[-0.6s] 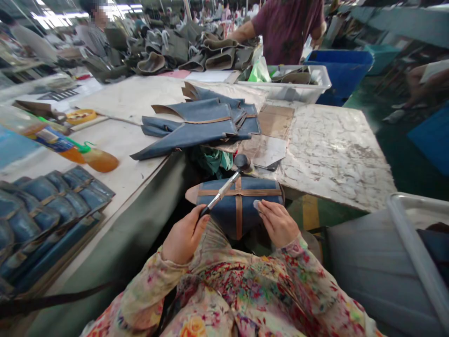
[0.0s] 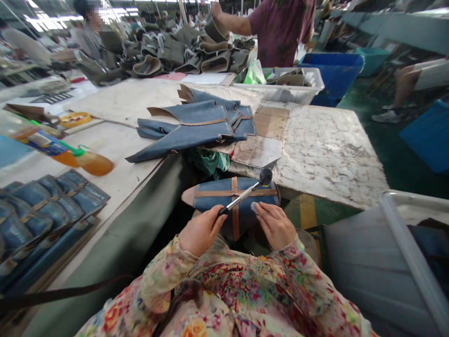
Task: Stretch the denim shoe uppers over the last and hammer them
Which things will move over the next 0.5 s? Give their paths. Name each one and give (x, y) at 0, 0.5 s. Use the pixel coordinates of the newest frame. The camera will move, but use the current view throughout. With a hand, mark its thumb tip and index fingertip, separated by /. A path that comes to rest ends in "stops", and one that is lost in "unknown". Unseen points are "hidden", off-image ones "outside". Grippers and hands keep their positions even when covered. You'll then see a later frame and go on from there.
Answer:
small hammer with black handle: (243, 196) (251, 203)

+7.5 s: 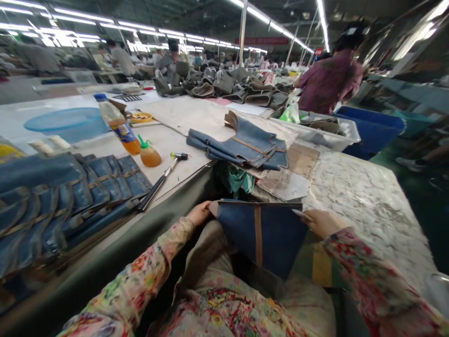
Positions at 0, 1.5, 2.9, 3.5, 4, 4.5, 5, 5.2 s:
blue denim upper with tan strips: (258, 232) (255, 221) (257, 219) (258, 225) stops
small flat gray scraper tool: (300, 214) (303, 257) (275, 223) (265, 222) (263, 222) (261, 222) (266, 220) (272, 223)
right hand: (302, 217)/(302, 221) (303, 259)/(302, 241) (278, 232)/(273, 223) (270, 230)/(264, 221) (268, 227)/(260, 221) (267, 229)/(261, 221) (271, 228)/(265, 220) (278, 233)/(271, 224)

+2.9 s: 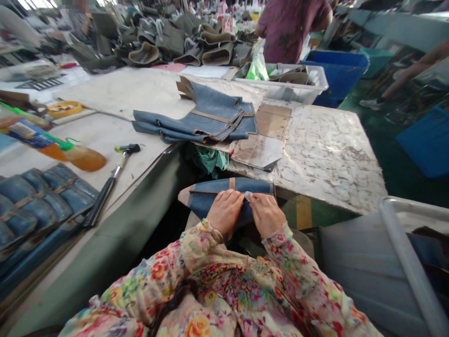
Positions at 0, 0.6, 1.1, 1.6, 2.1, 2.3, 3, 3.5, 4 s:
blue denim upper with tan strips: (230, 197) (231, 202) (230, 203) (230, 200) (231, 201) (231, 203) stops
small flat gray scraper tool: (248, 196) (238, 197) (236, 198) (234, 199) (239, 195) (246, 197) (213, 197) (192, 194) (227, 194)
left hand: (242, 204)/(245, 197) (225, 216)/(231, 202) (227, 203)/(228, 198) (229, 207)/(232, 200) (226, 206)/(231, 198) (218, 205)/(222, 196) (206, 205)/(211, 196) (190, 204)/(190, 195) (192, 204)/(199, 195)
right hand: (252, 204)/(246, 196) (244, 204)/(238, 196) (241, 201)/(234, 197) (240, 204)/(234, 198) (244, 202)/(239, 195) (251, 204)/(245, 197) (218, 202)/(212, 199) (195, 199)/(191, 196) (232, 198)/(227, 196)

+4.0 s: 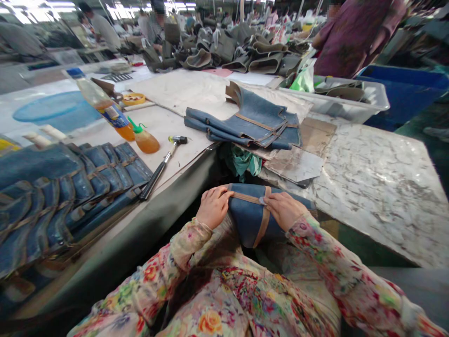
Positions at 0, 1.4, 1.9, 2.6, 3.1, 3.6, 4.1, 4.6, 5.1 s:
small hammer with black handle: (163, 165) (250, 195) (255, 217) (253, 222) (294, 209) (302, 223) (175, 160) (171, 140) (171, 140)
blue denim upper with tan strips: (264, 212) (268, 214) (268, 214) (269, 215) (268, 211) (268, 209) (265, 215) (265, 214) (245, 208)
small flat gray scraper tool: (262, 200) (279, 216) (280, 217) (282, 219) (284, 221) (284, 226) (316, 215) (321, 217) (297, 215)
left hand: (228, 201)/(234, 194) (233, 226)/(235, 214) (237, 228)/(237, 219) (232, 234)/(232, 224) (261, 227)/(260, 216) (272, 231)/(271, 220) (175, 175)/(174, 165) (215, 194)/(218, 188) (215, 188)/(216, 187)
right hand: (267, 206)/(261, 203) (285, 228)/(279, 216) (287, 229)/(281, 217) (288, 230)/(282, 217) (292, 235)/(284, 221) (292, 236)/(286, 223) (313, 224)/(314, 211) (314, 218)/(313, 209) (288, 215)/(282, 201)

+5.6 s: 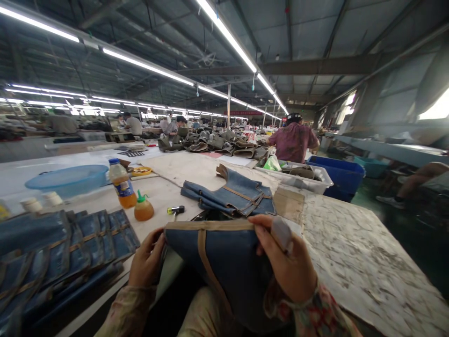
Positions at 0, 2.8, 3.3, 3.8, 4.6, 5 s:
blue denim upper with tan strips: (232, 195) (234, 195) (247, 183) (268, 189) (270, 183) (252, 190)
small flat gray scraper tool: (282, 234) hidden (285, 229) (331, 219) (320, 233) (316, 227)
left hand: (166, 236)/(168, 229) (229, 200)/(229, 201) (237, 177)/(236, 178) (245, 170)/(242, 175) (247, 169)/(244, 175) (219, 186)/(218, 189)

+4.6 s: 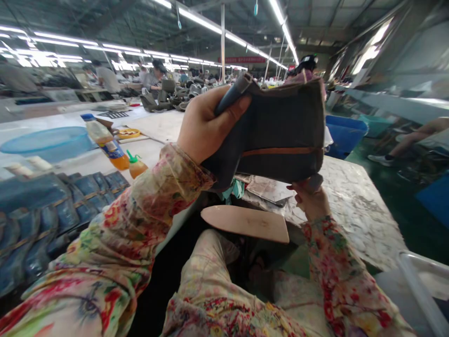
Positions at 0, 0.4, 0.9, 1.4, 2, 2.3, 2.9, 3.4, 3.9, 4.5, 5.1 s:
blue denim upper with tan strips: (270, 133) (249, 143) (235, 168) (247, 231) (249, 231) (248, 232) (246, 228) (246, 224) (245, 223) (247, 226) (247, 229)
small flat gray scraper tool: (314, 183) (311, 178) (316, 149) (277, 200) (292, 245) (291, 248) (291, 250) (306, 237) (284, 226) (254, 219) (253, 221)
left hand: (246, 104)/(241, 115) (211, 131)/(210, 137) (174, 170)/(176, 165) (210, 230)/(212, 224) (243, 224)/(250, 218) (256, 228)/(263, 218) (267, 230)/(270, 223) (289, 237)/(287, 227) (278, 236)/(279, 227) (246, 227)/(251, 219) (242, 227)/(244, 219)
right hand: (293, 184)/(297, 184) (287, 181)/(294, 183) (288, 156)/(296, 150) (277, 206)/(281, 208) (289, 249)/(286, 239) (290, 249)/(286, 237) (290, 251)/(287, 236) (303, 242)/(302, 227) (290, 234)/(285, 224) (258, 227)/(252, 219) (258, 226)/(252, 220)

